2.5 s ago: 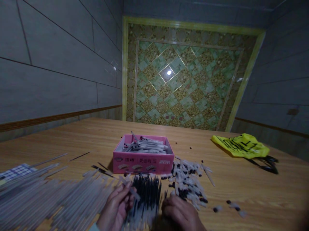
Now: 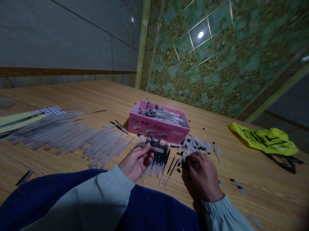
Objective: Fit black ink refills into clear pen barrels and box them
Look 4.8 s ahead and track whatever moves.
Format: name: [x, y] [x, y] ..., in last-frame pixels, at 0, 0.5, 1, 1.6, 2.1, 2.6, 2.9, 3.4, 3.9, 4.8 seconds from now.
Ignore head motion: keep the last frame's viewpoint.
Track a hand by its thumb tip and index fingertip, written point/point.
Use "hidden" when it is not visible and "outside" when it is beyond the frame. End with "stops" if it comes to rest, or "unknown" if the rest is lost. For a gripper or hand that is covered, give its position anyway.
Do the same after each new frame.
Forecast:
clear pen barrel: [151, 148] [151, 149] [150, 149] [152, 153] [152, 154] stops
small black pen tip: hidden hidden hidden [176, 160] [173, 166] [170, 167] stops
left hand: [149, 147]/[149, 147] [149, 147]/[149, 147] [150, 149]/[149, 148] [156, 152]/[154, 153] [157, 154]/[153, 154] [159, 153]/[153, 154] [161, 154]/[153, 157] [163, 157]/[155, 160] [162, 156]/[155, 158] [161, 156]/[154, 157]
right hand: [191, 161]/[188, 161] [185, 165]/[182, 159] [187, 166]/[184, 167] [180, 163]/[176, 157] [175, 169]/[174, 166] [171, 170]/[172, 169] [172, 170]/[172, 170] [173, 166]/[172, 171] [173, 166]/[170, 178] [171, 167]/[171, 178]

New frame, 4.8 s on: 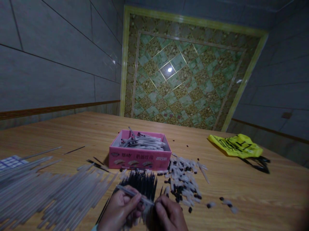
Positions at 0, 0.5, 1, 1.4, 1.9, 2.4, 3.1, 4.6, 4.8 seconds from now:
clear pen barrel: [136, 195] [133, 193] [139, 190] [141, 189] [150, 198] [151, 200] [151, 206] [160, 145] [152, 138]
small black pen tip: [155, 205] [141, 213] hidden hidden hidden hidden hidden hidden hidden
small pen end cap: hidden hidden hidden hidden [165, 190] [164, 195] [163, 203] hidden hidden
left hand: [143, 192]/[137, 196] [138, 187]/[138, 186] [137, 187]/[141, 191] [138, 187]/[142, 194] [146, 196]/[142, 211] [144, 195]/[144, 214] [148, 205]/[145, 223] [100, 185]/[103, 190] [106, 178]/[108, 180]
right hand: [156, 204]/[159, 218] [164, 193]/[165, 205] [172, 194]/[166, 195] [172, 190]/[169, 190] [169, 189]/[164, 190] [168, 196]/[162, 193] [163, 203]/[159, 207] [168, 146]/[168, 148] [163, 134]/[161, 135]

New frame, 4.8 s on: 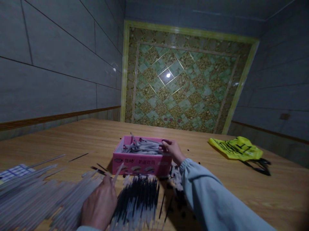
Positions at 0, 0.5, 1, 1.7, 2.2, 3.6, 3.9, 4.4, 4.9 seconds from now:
clear pen barrel: [117, 175] [133, 178] [131, 186] [134, 188] [135, 189] [138, 198] [127, 188] [130, 190] [131, 190]
left hand: [111, 184]/[113, 186] [136, 187]/[135, 183] [139, 186]/[136, 189] [141, 188]/[138, 189] [142, 189]/[139, 190] [144, 195]/[139, 196] [129, 190]/[128, 186] [131, 191]/[130, 187] [133, 192]/[132, 188]
right hand: [163, 139]/[162, 140] [175, 188]/[171, 186] [176, 210]/[173, 208] [167, 210]/[165, 214] [161, 223]/[157, 224] unknown

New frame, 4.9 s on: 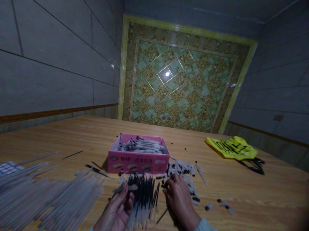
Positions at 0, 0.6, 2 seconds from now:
clear pen barrel: [126, 189] [129, 191] [131, 197]
small black pen tip: hidden [154, 191] [151, 204]
left hand: [128, 190]/[127, 187] [133, 192]/[130, 191] [142, 194]/[135, 200]
right hand: [168, 189]/[167, 188] [156, 195]/[152, 194] [150, 209]/[152, 206]

